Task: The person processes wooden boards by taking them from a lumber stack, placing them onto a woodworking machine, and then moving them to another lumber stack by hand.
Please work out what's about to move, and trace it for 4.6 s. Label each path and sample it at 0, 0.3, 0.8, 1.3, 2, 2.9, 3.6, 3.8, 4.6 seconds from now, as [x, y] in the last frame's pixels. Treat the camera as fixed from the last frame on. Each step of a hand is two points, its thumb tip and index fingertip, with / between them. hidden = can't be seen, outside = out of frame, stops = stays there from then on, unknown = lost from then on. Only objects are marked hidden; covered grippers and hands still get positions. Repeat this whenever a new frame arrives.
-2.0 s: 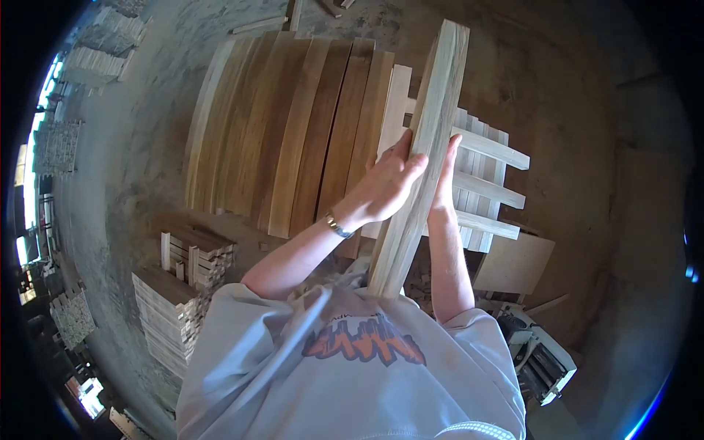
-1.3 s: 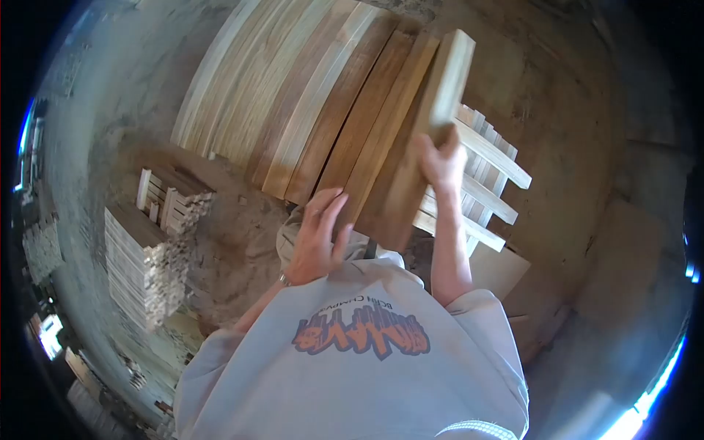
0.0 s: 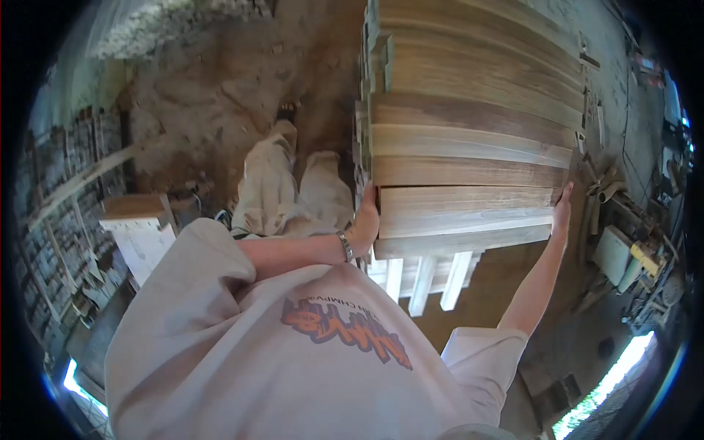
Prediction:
bundle of wooden boards: [468, 222] [465, 213] [502, 205] stops
pale wooden board: hidden hidden hidden hidden hidden [208, 18] [99, 198] [100, 233] [134, 248]
left hand: [371, 181]/[393, 184] [368, 174]/[373, 172] [202, 59]/[220, 57] outside outside [139, 40]/[158, 11] [74, 156]/[69, 187] [78, 230]/[77, 264] [150, 278]/[164, 291]
right hand: [565, 184]/[559, 190] [526, 182]/[553, 187] [516, 185]/[522, 198] outside outside [176, 34]/[189, 36] [112, 174]/[134, 182] [107, 224]/[129, 227] [128, 256]/[139, 239]

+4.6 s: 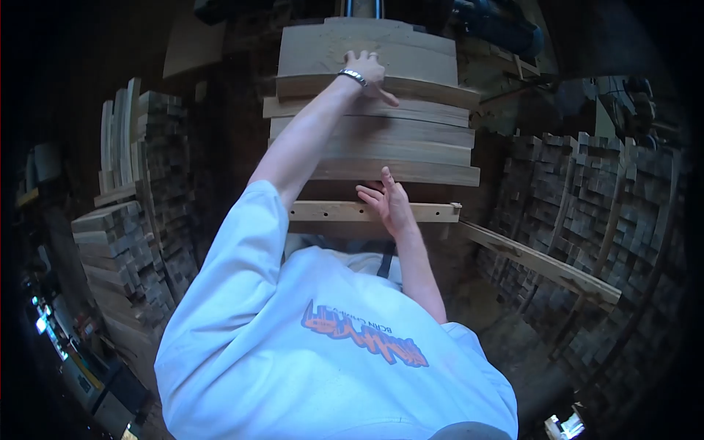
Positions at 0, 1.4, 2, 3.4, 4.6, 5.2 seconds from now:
pale wooden board: [380, 170] [361, 181] [273, 188] [368, 147] [361, 185] [363, 188]
pale wooden board: [380, 151] [380, 151] [380, 151] [380, 151] [380, 151] [358, 143]
left hand: [385, 106]/[374, 74] [269, 187]/[269, 185] [190, 217]/[163, 214] [268, 151]/[271, 150] [265, 179]/[276, 176] [269, 139]/[266, 146]
right hand: [387, 170]/[374, 175] [462, 176]/[455, 180] [442, 170]/[444, 158] [464, 160]/[463, 155] [466, 178]/[456, 181] [466, 144]/[469, 143]

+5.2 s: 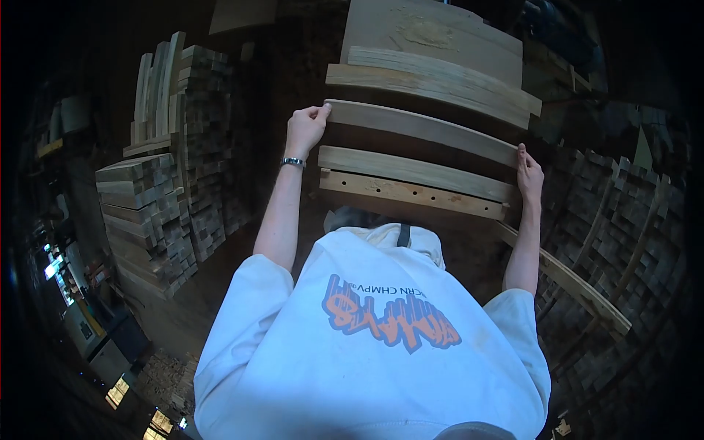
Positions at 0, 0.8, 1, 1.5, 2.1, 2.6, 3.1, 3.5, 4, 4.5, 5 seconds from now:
pale wooden board: [424, 124] [417, 150] stops
brown wooden board: [433, 88] [433, 88] [433, 88] [430, 101] [422, 131] stops
long pale wooden board: [442, 70] [442, 70] [442, 70] [442, 70] [442, 70] [443, 74] [428, 109] [431, 100] [428, 109] stops
left hand: [328, 105]/[323, 112] [320, 144]/[323, 141] [316, 142]/[321, 136] [329, 90]/[328, 88] [320, 121]/[323, 119] [323, 88]/[330, 91] [325, 101]/[326, 100] [327, 76]/[334, 74] [327, 104]/[327, 103] [327, 102]/[331, 100] [316, 151]/[320, 144]
right hand: [523, 147]/[524, 145] [515, 167]/[509, 168] [517, 163]/[507, 169] [521, 131]/[519, 129] [515, 161]/[510, 155] [531, 106]/[532, 108] [518, 141]/[513, 138] [529, 130]/[524, 123] [521, 139]/[513, 137] [520, 138]/[513, 134] [514, 173]/[506, 167]

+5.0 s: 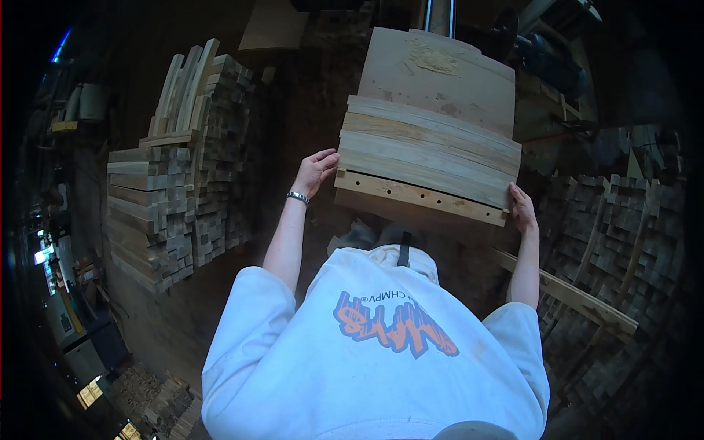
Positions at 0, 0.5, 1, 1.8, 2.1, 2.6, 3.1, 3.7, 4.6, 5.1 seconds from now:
sliding saw table with wooden fence: [433, 115] [433, 115] [444, 76] [452, 2] outside outside [446, 29] [435, 95] stops
pale wooden board: [425, 174] [424, 177] [437, 131] [451, 20] [445, 10] [446, 0] [444, 60] [425, 166] [392, 120] [132, 182]
pale wooden board: [427, 156] [427, 156] [439, 114] [453, 10] [446, 1] outside [446, 44] [427, 141] [307, 181] [122, 190]
brown wooden board: [429, 136] [429, 136] [441, 97] [454, 4] outside outside [446, 36] [431, 124] [327, 168] [152, 159]
long pale wooden board: [433, 120] [433, 120] [444, 83] outside outside outside [447, 23] [435, 107] [320, 162] [152, 154]
left hand: [334, 155]/[336, 151] [423, 154]/[420, 133] [453, 94]/[450, 79] outside outside outside [457, 34]/[455, 23] [451, 126]/[455, 106] [317, 190]/[328, 135] [132, 215]/[134, 174]
right hand: [512, 184]/[504, 182] [432, 190]/[457, 172] [427, 138]/[442, 124] [442, 18]/[452, 13] [442, 9]/[453, 5] outside [432, 65]/[457, 50] [494, 137]/[513, 153] [427, 149]/[433, 130] [172, 163]/[178, 154]

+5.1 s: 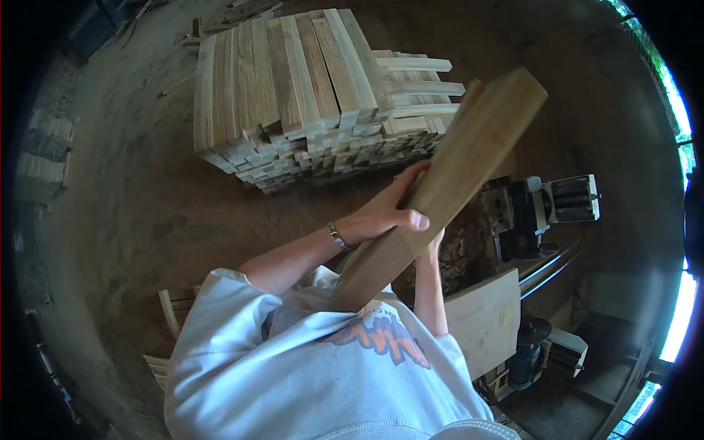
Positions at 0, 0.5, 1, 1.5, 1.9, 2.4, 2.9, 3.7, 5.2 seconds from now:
pale wooden board: [431, 181] [416, 67] [392, 47] [368, 28] hidden hidden hidden hidden hidden
pale wooden board: [437, 185] [421, 58] [397, 43] [373, 27] hidden hidden hidden hidden hidden
brown wooden board: [442, 188] [421, 84] [393, 65] [364, 70] hidden hidden hidden hidden hidden
long pale wooden board: [450, 191] [426, 84] [397, 66] [371, 67] hidden hidden hidden hidden hidden
pale wooden board: hidden hidden hidden hidden hidden hidden hidden [182, 349] [242, 423]
bundle of pale wooden boards: hidden hidden hidden hidden hidden [188, 359] [188, 359] [189, 355] [252, 408]
left hand: [420, 227]/[430, 167] [424, 78]/[409, 71] [397, 49]/[381, 54] [387, 45]/[377, 27] [365, 90]/[345, 77] [277, 304]/[260, 313] [206, 368]/[204, 372] [199, 358]/[190, 365] [277, 379]/[284, 408]
right hand: [428, 201]/[425, 191] [440, 82]/[414, 83] [400, 62]/[381, 71] [378, 56]/[358, 70] [380, 29]/[373, 37] [310, 71]/[304, 50] [182, 260]/[169, 249] [225, 328]/[233, 322] [230, 408]/[239, 399]

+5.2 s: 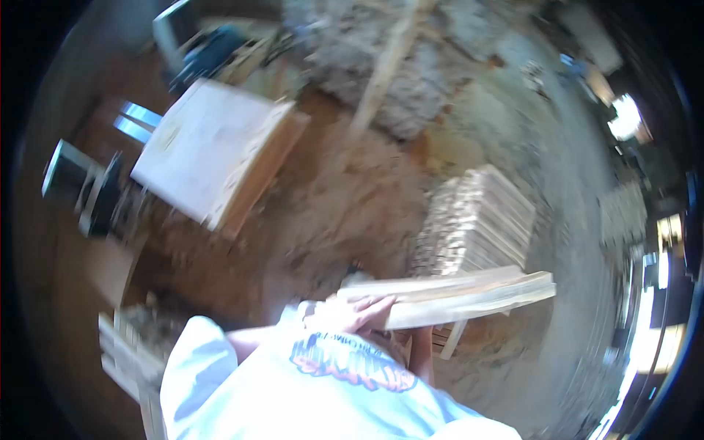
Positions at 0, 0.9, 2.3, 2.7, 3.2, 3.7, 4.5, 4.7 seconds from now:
pale wooden board: [451, 306] [213, 98] [229, 159] [234, 164] stops
pale wooden board: hidden hidden [217, 153] [217, 153] [217, 156] [231, 160] stops
bundle of pale wooden boards: [435, 288] [208, 133] [191, 144] stops
left hand: [366, 329]/[392, 297] [206, 110]/[199, 73] [199, 227]/[201, 229] [208, 234]/[209, 234] [177, 209]/[186, 218] [188, 225]/[193, 225] [169, 203]/[174, 212] [174, 208]/[177, 211]
right hand: [453, 306]/[442, 291] [227, 109]/[210, 126] [271, 98]/[273, 103] [280, 98]/[278, 106] [252, 95]/[257, 99] [264, 99]/[269, 105] [244, 82]/[255, 91] [247, 88]/[267, 91]

